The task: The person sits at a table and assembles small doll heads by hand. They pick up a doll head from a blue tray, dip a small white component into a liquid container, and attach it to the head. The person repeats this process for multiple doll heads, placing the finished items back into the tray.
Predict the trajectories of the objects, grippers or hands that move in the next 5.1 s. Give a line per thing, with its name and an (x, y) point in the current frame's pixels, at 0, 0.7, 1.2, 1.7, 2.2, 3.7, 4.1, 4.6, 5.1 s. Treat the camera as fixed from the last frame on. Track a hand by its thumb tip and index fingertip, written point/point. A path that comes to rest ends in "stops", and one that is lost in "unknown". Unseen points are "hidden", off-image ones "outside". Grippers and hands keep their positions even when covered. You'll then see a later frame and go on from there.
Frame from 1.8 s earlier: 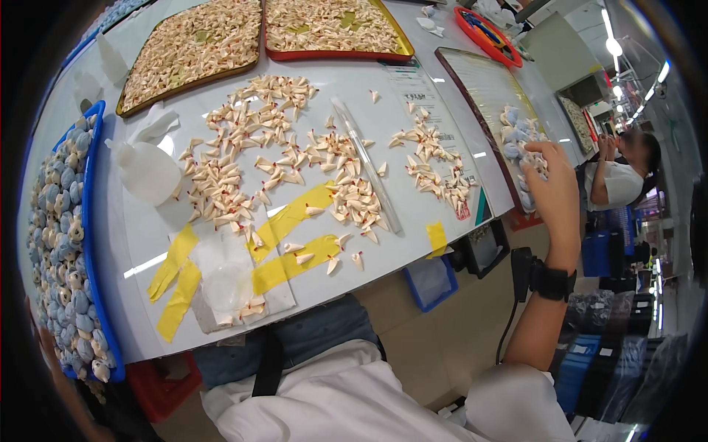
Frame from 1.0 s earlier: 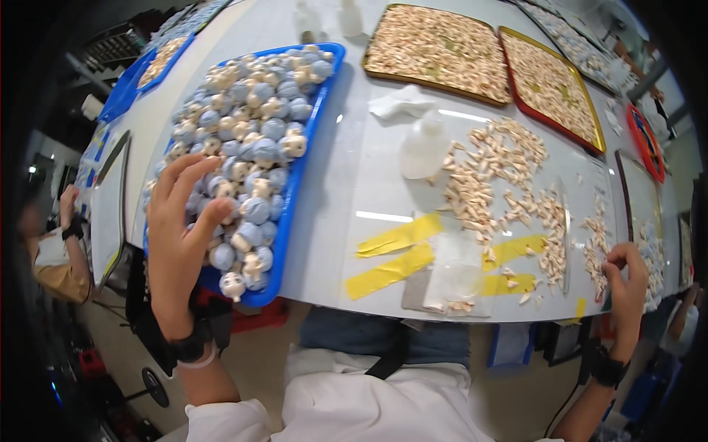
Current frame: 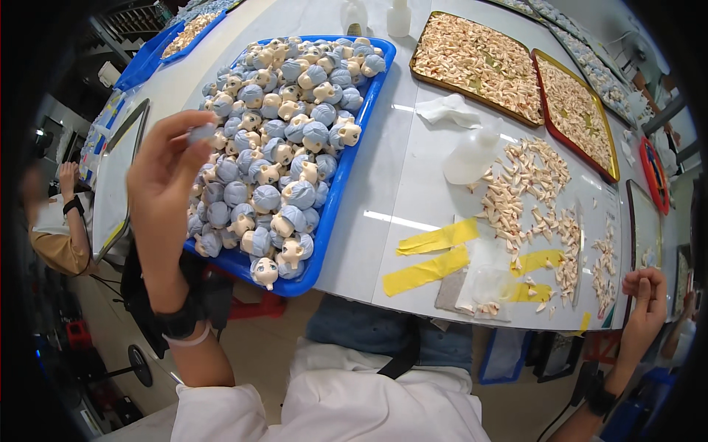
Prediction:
blue-haired doll head: (201, 135) (428, 360) (432, 326) (446, 334) hidden (431, 325) (436, 325) (428, 331) (427, 317)
small white pointed doll ear: hidden (546, 287) (512, 286) (498, 338) hidden (437, 332) (437, 332) (411, 325) (411, 308)
left hand: (208, 141)/(205, 120) (422, 391)/(436, 346) (442, 369)/(444, 305) (453, 380)/(450, 315) (455, 364)/(478, 344) (456, 360)/(437, 305) (453, 360)/(442, 303) (438, 362)/(430, 318) (446, 337)/(429, 292)
right hand: (644, 277)/(640, 276) (552, 286)/(560, 274) (530, 283)/(533, 271) (493, 334)/(514, 323) (471, 357)/(495, 355) (588, 302)/(596, 287) (576, 283)/(589, 270) (524, 286)/(530, 279) (529, 300)/(532, 292)

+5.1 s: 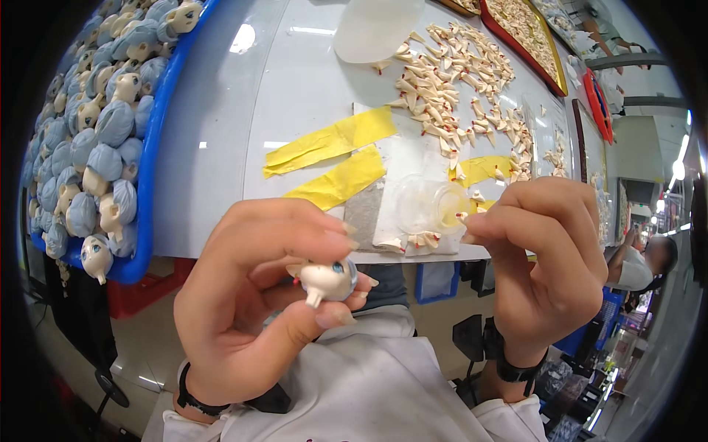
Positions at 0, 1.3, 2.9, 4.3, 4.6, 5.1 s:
blue-haired doll head: (327, 281) (389, 320) hidden hidden hidden hidden
blue-haired doll head: hidden hidden hidden (137, 376) (292, 322) (346, 315)
small white pointed doll ear: (295, 270) (360, 325) hidden hidden hidden hidden
small white pointed doll ear: (462, 218) (413, 322) hidden hidden hidden hidden
small white pointed doll ear: hidden hidden hidden (534, 187) (454, 216) (449, 207)
left hand: (367, 311)/(324, 234) (407, 375)/(372, 287) unknown
right hand: (484, 226)/(494, 217) (409, 335)/(443, 317) (564, 189)/(568, 181) (553, 195)/(567, 179) (483, 213)/(489, 192) (482, 202)/(484, 181)

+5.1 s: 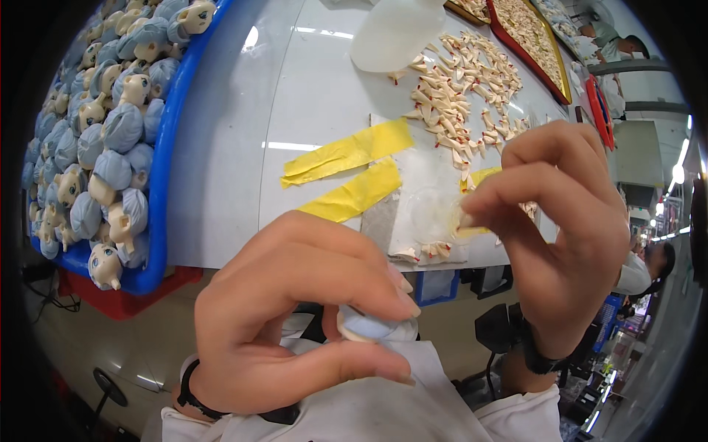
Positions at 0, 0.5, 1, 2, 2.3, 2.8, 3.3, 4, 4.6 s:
blue-haired doll head: (368, 325) (398, 307) (419, 342) (348, 292) (343, 290) (356, 307) (334, 300) (350, 306) (366, 324)
small white pointed doll ear: (465, 220) (519, 321) (434, 356) (365, 306) (360, 304) (373, 317) (335, 325) hidden hidden
small white pointed doll ear: hidden hidden hidden hidden hidden hidden hidden (531, 214) (477, 224)
left hand: (393, 378)/(380, 309) (410, 354)/(392, 265) (426, 372)/(419, 310) (377, 319)/(359, 258) (370, 318)/(359, 253) (382, 332)/(370, 271) (369, 346)/(327, 265) (382, 370)/(367, 325) (387, 379)/(365, 295)
right hand: (495, 214)/(499, 196) (502, 343)/(542, 302) (429, 350)/(469, 344) (509, 112)/(503, 89) (525, 120)/(521, 107) (586, 145)/(587, 131) (597, 215)/(586, 210) (538, 214)/(560, 205) (496, 237)/(503, 228)

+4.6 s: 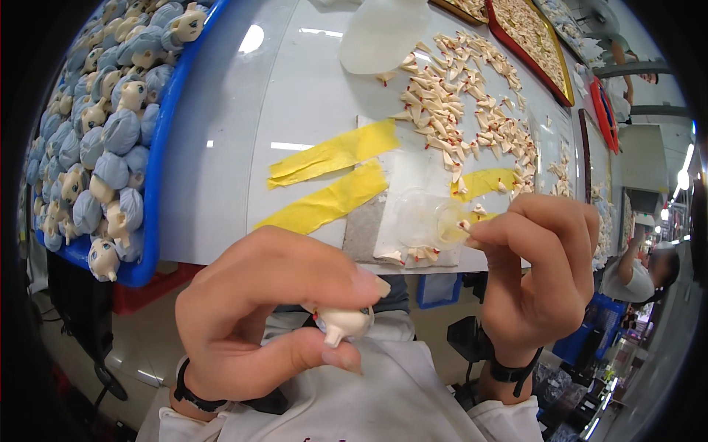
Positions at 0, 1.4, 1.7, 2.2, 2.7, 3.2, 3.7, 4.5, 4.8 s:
blue-haired doll head: (343, 322) (383, 333) (388, 349) (397, 347) (561, 255) (598, 226) hidden hidden hidden
small white pointed doll ear: (466, 225) (405, 333) (416, 355) (417, 357) hidden hidden hidden hidden hidden
left hand: (363, 377)/(344, 294) (408, 404)/(363, 305) (405, 382)/(389, 333) (409, 362)/(392, 339) (375, 326)/(382, 326) (206, 269)/(207, 251) (154, 302)/(146, 291) (209, 341)/(208, 336) (243, 359)/(246, 356)
right hand: (486, 239)/(491, 230) (415, 319)/(436, 334) (406, 348)/(449, 340) (410, 357)/(451, 328) (556, 260)/(569, 231) (599, 233)/(602, 217) (588, 220)/(600, 203) (605, 211)/(606, 202) (609, 231)/(618, 215)

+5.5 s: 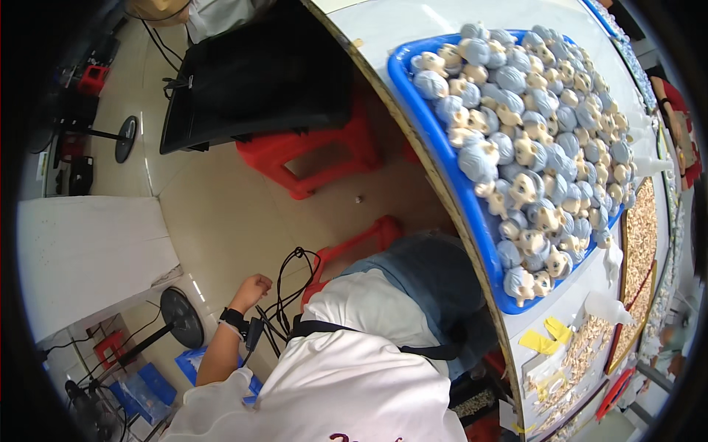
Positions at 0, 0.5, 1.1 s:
left hand: (264, 287)/(270, 286) (277, 292)/(280, 291) (239, 334)/(237, 329)
right hand: (545, 440)/(555, 439) (552, 420)/(562, 418) outside

